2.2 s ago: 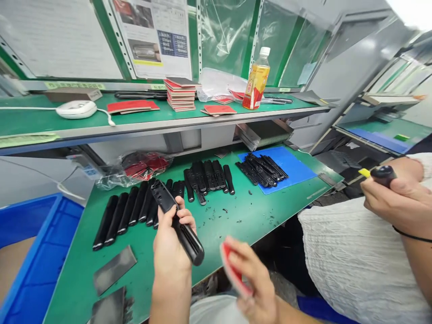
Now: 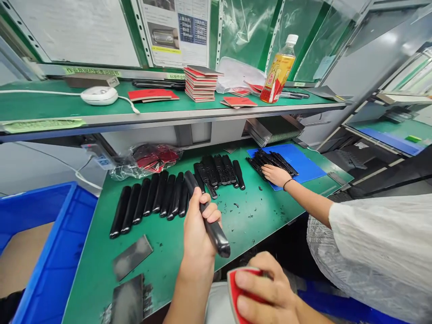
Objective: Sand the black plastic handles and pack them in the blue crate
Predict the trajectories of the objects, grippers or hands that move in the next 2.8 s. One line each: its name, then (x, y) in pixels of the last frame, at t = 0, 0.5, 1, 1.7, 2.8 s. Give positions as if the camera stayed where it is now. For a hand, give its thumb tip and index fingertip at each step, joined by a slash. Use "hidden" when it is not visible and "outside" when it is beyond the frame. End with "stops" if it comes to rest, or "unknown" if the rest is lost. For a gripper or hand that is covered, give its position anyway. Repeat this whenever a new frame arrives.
black plastic handle: (207, 214) (189, 209) (194, 219) (187, 221) hidden
black plastic handle: (184, 198) (184, 198) (184, 198) (184, 198) (194, 184)
red and gray sanding pad: (243, 293) (259, 249) (224, 267) (254, 228) (245, 252)
left hand: (200, 190)/(200, 197) (179, 196)/(184, 185) (184, 199)/(187, 188) (180, 203)/(187, 188) (196, 182)/(191, 177)
right hand: (253, 314)/(239, 292) (272, 258)/(253, 222) (236, 249)/(231, 231) (259, 243)/(252, 217) (275, 244)/(269, 225)

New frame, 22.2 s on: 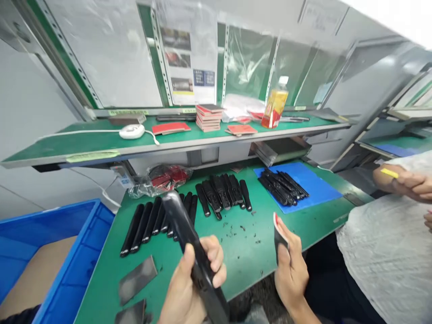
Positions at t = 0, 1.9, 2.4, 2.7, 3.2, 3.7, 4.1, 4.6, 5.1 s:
black plastic handle: (194, 255) (237, 232) (234, 237) (209, 218) (206, 227) (208, 229) (214, 237) (206, 240) (208, 243)
red and gray sanding pad: (280, 236) hidden hidden (245, 319) outside (278, 275) (269, 313) (267, 264) (278, 287)
left hand: (197, 235)/(211, 242) (233, 217)/(231, 210) (231, 210)/(238, 215) (206, 205)/(206, 208) (207, 208)/(207, 207) (206, 211)/(207, 200) (203, 214)/(208, 211) (197, 214)/(199, 212) (200, 211)/(202, 211)

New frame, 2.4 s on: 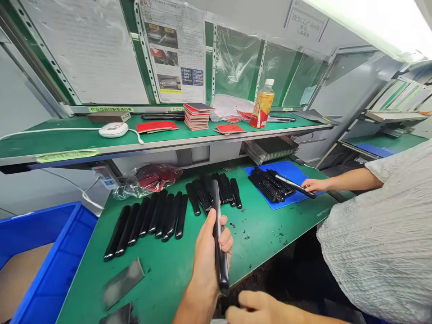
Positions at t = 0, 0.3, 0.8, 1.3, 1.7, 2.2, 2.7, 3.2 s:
black plastic handle: (219, 236) (194, 218) (191, 227) (193, 229) (198, 237) (190, 240) (192, 243) (194, 245)
red and gray sanding pad: hidden (224, 313) outside (259, 269) (247, 305) (248, 259) (254, 280) (237, 248)
left hand: (216, 209)/(223, 215) (192, 205)/(192, 208) (192, 209)/(192, 208) (191, 212)/(192, 201) (188, 215)/(192, 212) (181, 215)/(182, 212) (185, 212)/(186, 211) (188, 217)/(186, 216)
right hand: (245, 318)/(225, 309) outside/(220, 315) (225, 315)/(211, 303) (266, 274)/(255, 236) (240, 290)/(247, 272) (263, 261)/(239, 231) (260, 271)/(247, 245) (239, 242)/(233, 235)

